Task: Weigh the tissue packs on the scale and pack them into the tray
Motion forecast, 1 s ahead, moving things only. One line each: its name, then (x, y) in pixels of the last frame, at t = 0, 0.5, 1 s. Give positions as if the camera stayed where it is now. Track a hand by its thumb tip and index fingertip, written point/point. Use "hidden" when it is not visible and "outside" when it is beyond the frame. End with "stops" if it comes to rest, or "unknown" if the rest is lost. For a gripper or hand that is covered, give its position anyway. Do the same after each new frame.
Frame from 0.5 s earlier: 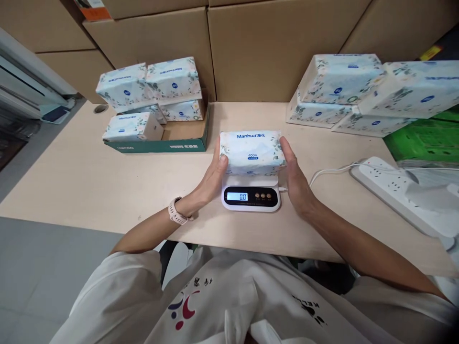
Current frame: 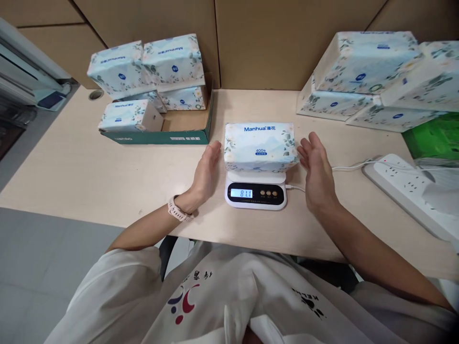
right hand: (314, 146)/(308, 132) (303, 148)/(301, 141) (303, 147)/(297, 144)

